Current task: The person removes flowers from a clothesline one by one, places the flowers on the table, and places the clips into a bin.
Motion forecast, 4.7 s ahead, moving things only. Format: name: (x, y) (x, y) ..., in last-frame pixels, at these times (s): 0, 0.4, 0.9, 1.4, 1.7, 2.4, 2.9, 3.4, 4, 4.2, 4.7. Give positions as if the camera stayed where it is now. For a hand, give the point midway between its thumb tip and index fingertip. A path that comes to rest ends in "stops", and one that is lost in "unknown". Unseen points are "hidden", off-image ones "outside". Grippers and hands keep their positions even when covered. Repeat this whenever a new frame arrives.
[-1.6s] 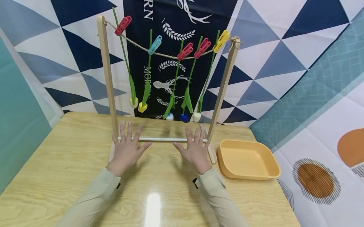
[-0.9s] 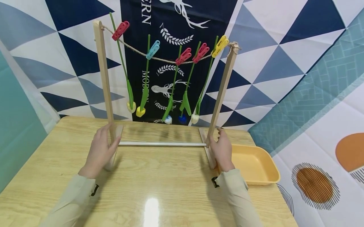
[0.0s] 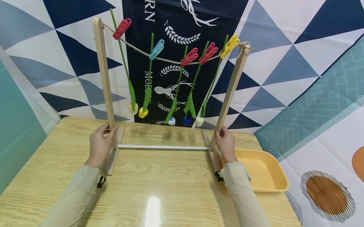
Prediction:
left hand: (121, 125) (119, 126) (118, 128) (118, 130) (118, 131) (109, 124) (122, 112) (130, 88) (131, 67) (131, 64) (131, 64)
right hand: (222, 129) (222, 131) (224, 134) (225, 137) (224, 137) (233, 129) (204, 121) (167, 95) (137, 27) (134, 16) (129, 23)

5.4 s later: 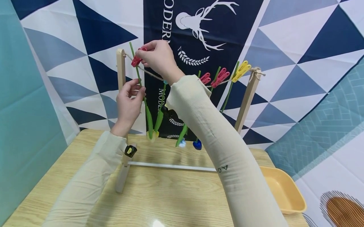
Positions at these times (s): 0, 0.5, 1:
pale yellow tulip: (142, 93) (143, 93) (142, 104)
red clothespin: (138, 58) (139, 58) (142, 50)
right hand: (144, 51) (147, 52) (152, 44)

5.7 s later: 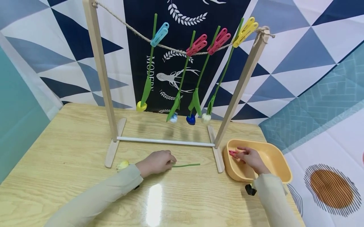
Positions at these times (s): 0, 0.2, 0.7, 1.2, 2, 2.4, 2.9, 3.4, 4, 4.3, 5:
bright yellow tulip: (150, 67) (150, 67) (150, 67) (150, 67) (150, 67) (151, 69) (150, 71) (149, 71) (146, 71) (144, 74) (139, 89)
light blue clothespin: (160, 34) (160, 34) (160, 34) (160, 34) (160, 34) (160, 34) (159, 37) (158, 38) (158, 41) (158, 40) (165, 28)
left hand: (179, 165) (177, 157) (166, 130) (152, 95) (157, 66) (159, 66) (157, 68) (157, 69) (155, 69) (152, 72) (148, 88)
right hand: (242, 151) (245, 146) (238, 134) (211, 116) (174, 54) (172, 36) (171, 29) (165, 30) (164, 34) (168, 31) (178, 20)

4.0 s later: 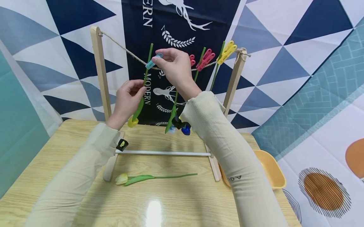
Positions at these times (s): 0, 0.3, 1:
bright yellow tulip: (144, 87) (141, 89) (137, 103)
light blue clothespin: (154, 61) (154, 60) (160, 50)
left hand: (151, 85) (149, 87) (145, 102)
right hand: (159, 56) (162, 53) (170, 45)

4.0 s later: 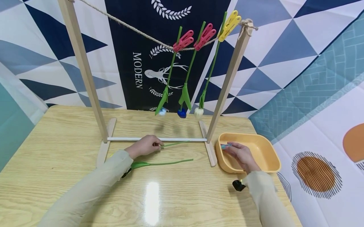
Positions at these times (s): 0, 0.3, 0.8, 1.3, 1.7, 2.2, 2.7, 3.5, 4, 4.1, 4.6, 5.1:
bright yellow tulip: (155, 147) (154, 149) (153, 150) (152, 152) stops
light blue clothespin: (226, 146) (226, 147) (226, 150) (226, 152) stops
left hand: (169, 148) (169, 150) (169, 151) (168, 153) (168, 153) (164, 147) (160, 123) (166, 86) (172, 73) (172, 70) (177, 70) (179, 72)
right hand: (232, 145) (231, 146) (232, 151) (232, 155) (232, 155) (233, 141) (229, 122) (213, 78) (200, 45) (199, 42) (199, 38) (194, 37)

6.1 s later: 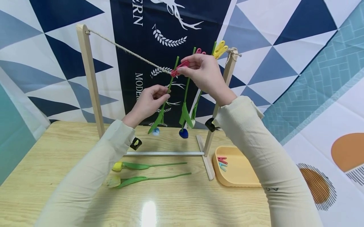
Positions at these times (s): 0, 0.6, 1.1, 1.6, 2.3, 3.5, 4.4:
light blue tulip: (167, 96) (158, 99) (151, 112) (152, 141) (153, 170) (156, 189) (156, 190)
red clothespin: (180, 69) (182, 69) (186, 65) (194, 81) (217, 119) (225, 160) (225, 166)
left hand: (175, 94) (169, 95) (161, 108) (167, 137) (174, 169) (174, 190) (170, 191)
right hand: (185, 66) (188, 66) (195, 61) (204, 76) (226, 117) (232, 160) (228, 169)

